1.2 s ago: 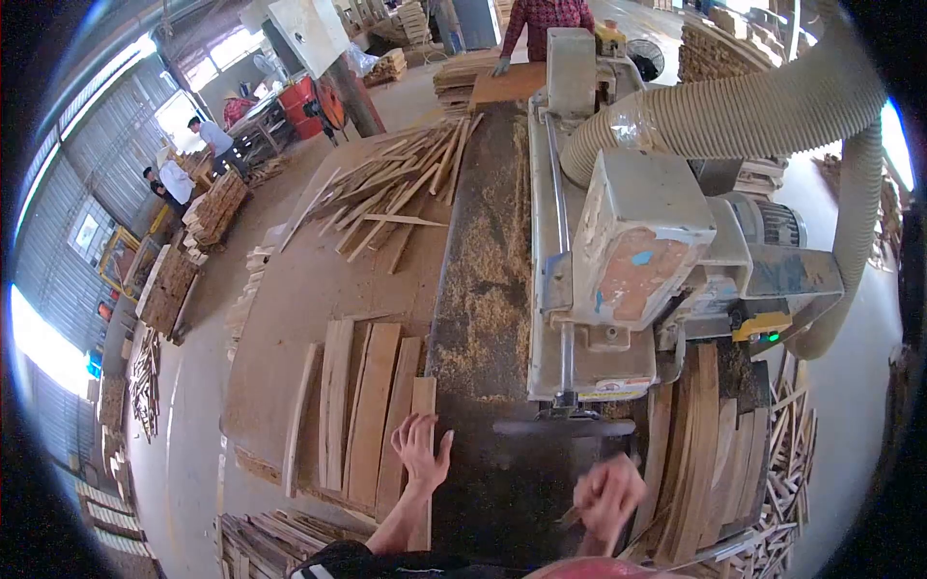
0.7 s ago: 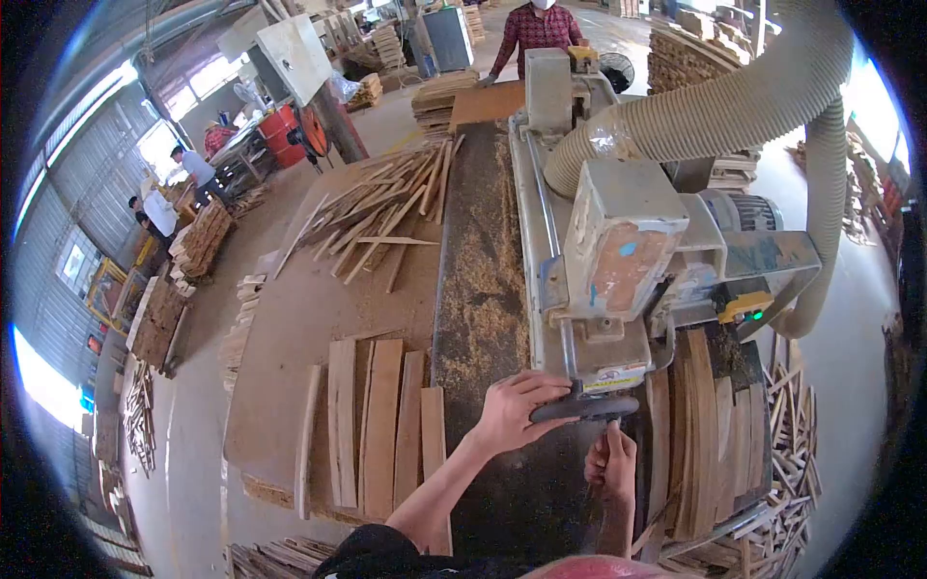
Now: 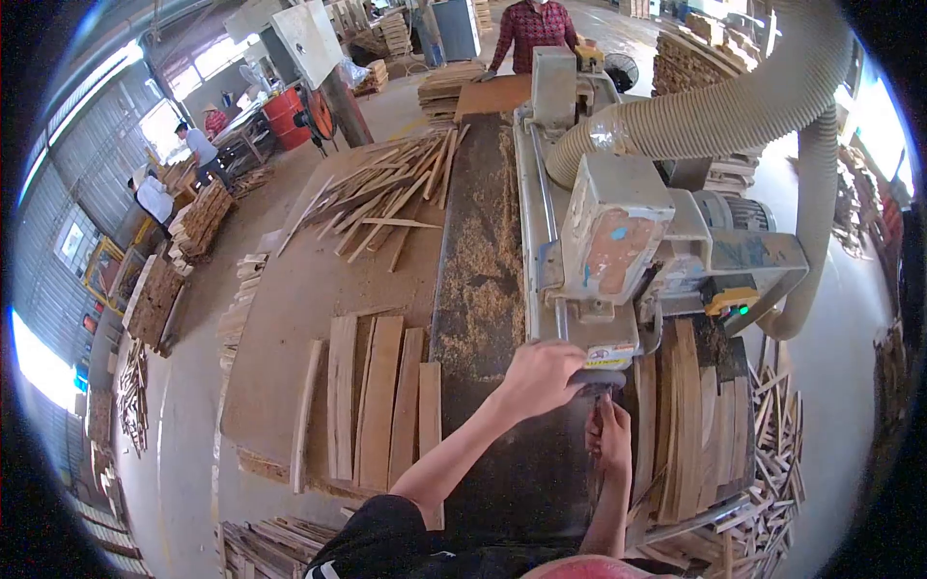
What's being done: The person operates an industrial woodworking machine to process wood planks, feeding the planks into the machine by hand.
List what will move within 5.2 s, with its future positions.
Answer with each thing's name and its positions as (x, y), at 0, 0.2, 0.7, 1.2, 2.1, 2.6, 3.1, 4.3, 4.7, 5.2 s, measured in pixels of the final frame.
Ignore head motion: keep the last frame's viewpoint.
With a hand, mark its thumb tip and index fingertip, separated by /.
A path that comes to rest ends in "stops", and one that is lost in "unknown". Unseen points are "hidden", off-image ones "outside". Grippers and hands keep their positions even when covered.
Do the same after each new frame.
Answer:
black machine handwheel: (582, 379) (583, 379) (581, 388) (575, 391) (582, 388) (581, 375) (564, 379) (573, 376) (558, 387) (562, 377)
short wooden stick: (595, 456) (589, 460) (601, 463) (607, 509) stops
left hand: (578, 384)/(579, 363) (569, 387)/(578, 366) (573, 383)/(587, 364) (575, 382)/(582, 364) (571, 376)/(587, 342) (572, 379)/(582, 355) (546, 387)/(497, 372) (589, 379)/(581, 327) (558, 411)/(503, 384) (557, 376)/(542, 350)
right hand: (608, 392)/(596, 417) (607, 396)/(591, 421) (618, 406)/(605, 424) (632, 484)/(643, 481) (590, 375)/(608, 349) (601, 354)/(597, 352) (542, 382)/(550, 365) (618, 334)/(599, 335) (507, 387)/(527, 368) (585, 351)/(597, 349)

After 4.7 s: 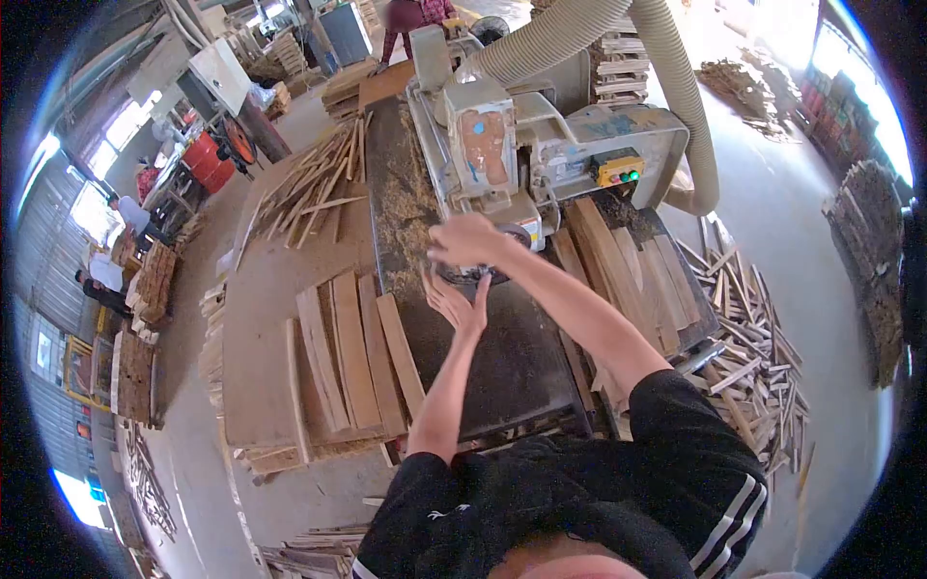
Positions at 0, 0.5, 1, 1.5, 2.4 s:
black machine handwheel: (478, 256) (481, 252) (495, 247) (477, 257) (474, 257)
left hand: (485, 275)/(435, 266) (471, 244)/(455, 231) (497, 235)/(474, 203) (453, 261)/(435, 255) (455, 269)/(434, 284)
right hand: (433, 257)/(446, 244) (488, 221)/(501, 223) (506, 211)/(500, 216) (443, 230)/(467, 239) (458, 222)/(472, 225)

